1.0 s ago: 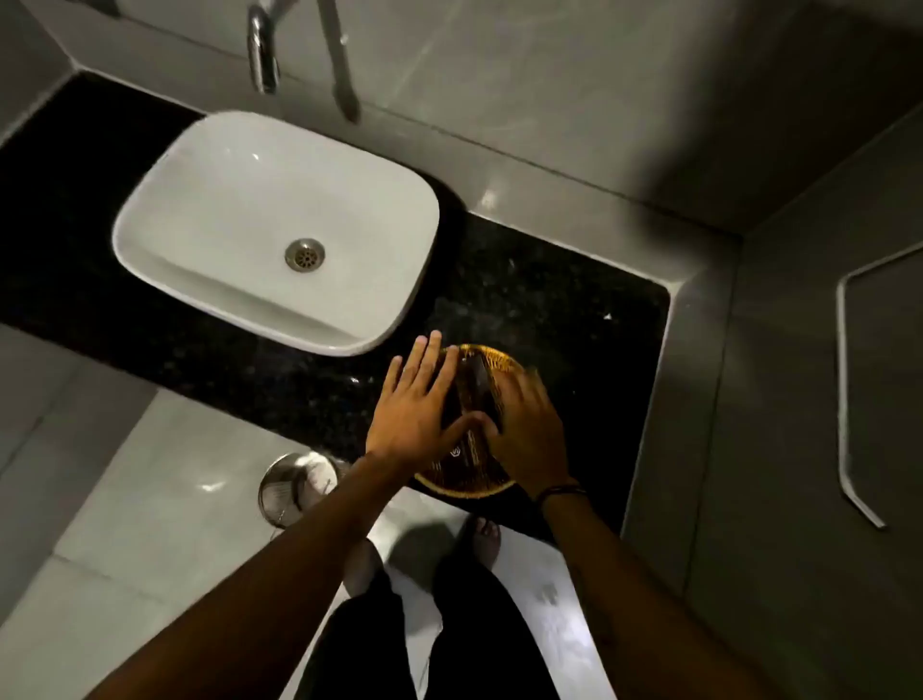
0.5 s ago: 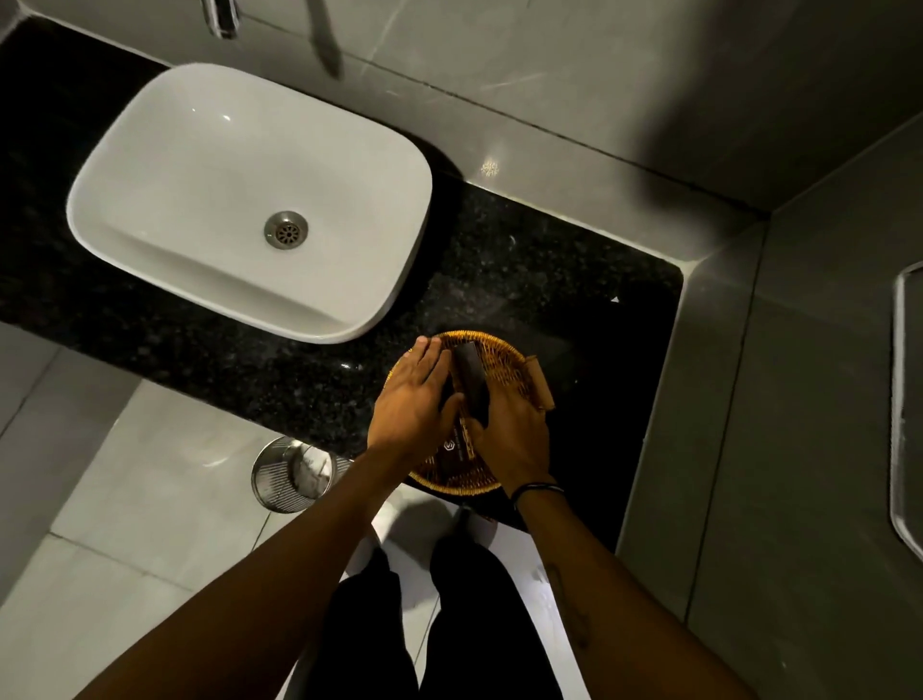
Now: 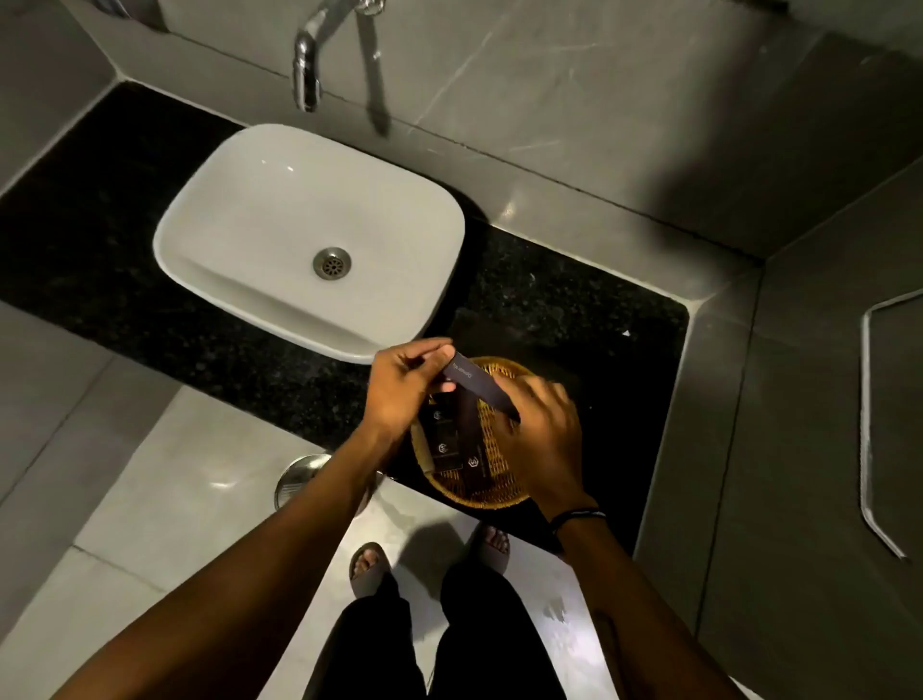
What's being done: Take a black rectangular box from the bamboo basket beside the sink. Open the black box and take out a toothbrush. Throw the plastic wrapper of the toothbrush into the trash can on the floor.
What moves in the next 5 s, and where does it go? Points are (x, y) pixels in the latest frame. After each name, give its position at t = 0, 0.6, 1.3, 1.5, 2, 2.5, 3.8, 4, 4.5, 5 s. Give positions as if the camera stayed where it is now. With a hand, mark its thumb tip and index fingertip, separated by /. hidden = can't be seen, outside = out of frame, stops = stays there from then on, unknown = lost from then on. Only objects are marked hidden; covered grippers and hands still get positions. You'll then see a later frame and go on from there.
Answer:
long black rectangular box: (480, 384) (375, 321) (353, 262) (317, 244) (265, 241) (294, 263) (326, 497) (326, 497) (326, 497) hidden
white toothbrush: hidden hidden hidden hidden hidden (89, 449) (252, 558) (242, 560) (281, 443) (516, 392)
small red and blue toothpaste tube: hidden hidden hidden hidden (149, 435) (67, 537) (239, 592) (206, 588) (242, 463) (352, 449)
left hand: (446, 353)/(452, 344) (235, 353)/(255, 336) (168, 341)/(184, 329) (124, 336)/(181, 322) (126, 381)/(170, 364) (88, 516)/(64, 510) (240, 588)/(238, 580) (226, 577)/(228, 566) (245, 469)/(248, 438) (360, 465)/(365, 439)
right hand: (502, 413)/(502, 376) (407, 303)/(415, 292) (369, 227)/(377, 229) (257, 189)/(294, 158) (77, 197)/(143, 147) (223, 250)/(274, 227) (289, 498)/(289, 484) (257, 538)/(243, 524) (306, 446)/(289, 440) (518, 411)/(519, 400)

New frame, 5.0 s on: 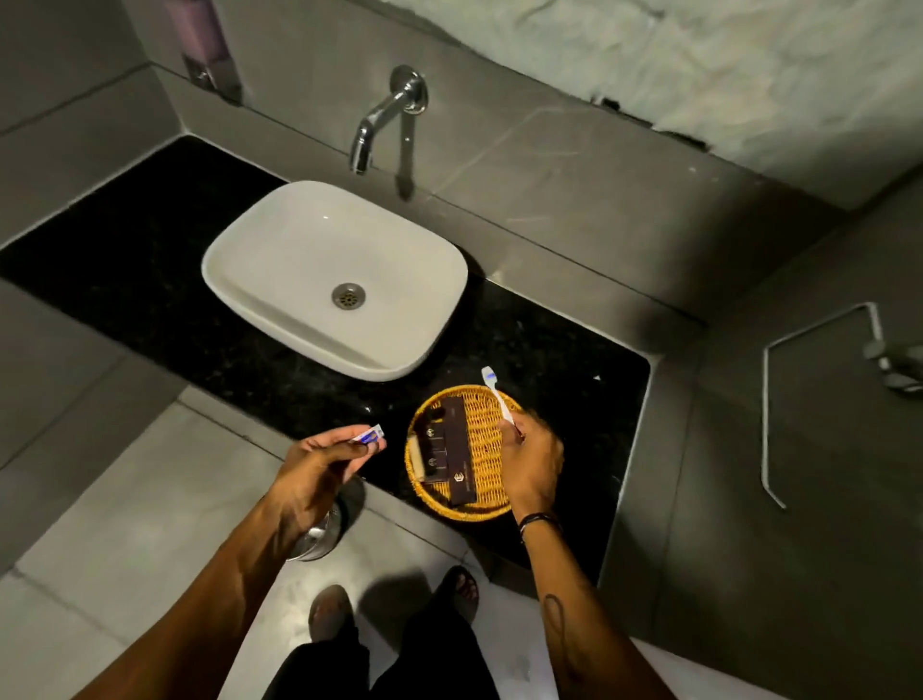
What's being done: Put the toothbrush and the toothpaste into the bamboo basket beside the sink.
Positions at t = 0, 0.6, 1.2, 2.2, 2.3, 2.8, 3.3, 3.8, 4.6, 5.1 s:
small red and blue toothpaste tube: (361, 440) (357, 451) (352, 450) (353, 452) (355, 450) (390, 452) (418, 437) (452, 435) (479, 437) (474, 439)
left hand: (366, 454)/(372, 434) (361, 456)/(366, 451) (356, 453)/(361, 448) (358, 457)/(360, 451) (359, 455)/(363, 449) (382, 463)/(393, 449) (413, 435)/(415, 433) (428, 423)/(430, 421) (394, 423)/(401, 420) (398, 435)/(404, 434)
right hand: (504, 422)/(505, 414) (504, 419)/(506, 422) (492, 417)/(497, 429) (489, 417)/(502, 424) (488, 417)/(504, 422) (424, 429)/(430, 412) (444, 444)/(445, 437) (475, 444)/(475, 438) (485, 452)/(484, 451) (482, 451)/(482, 457)

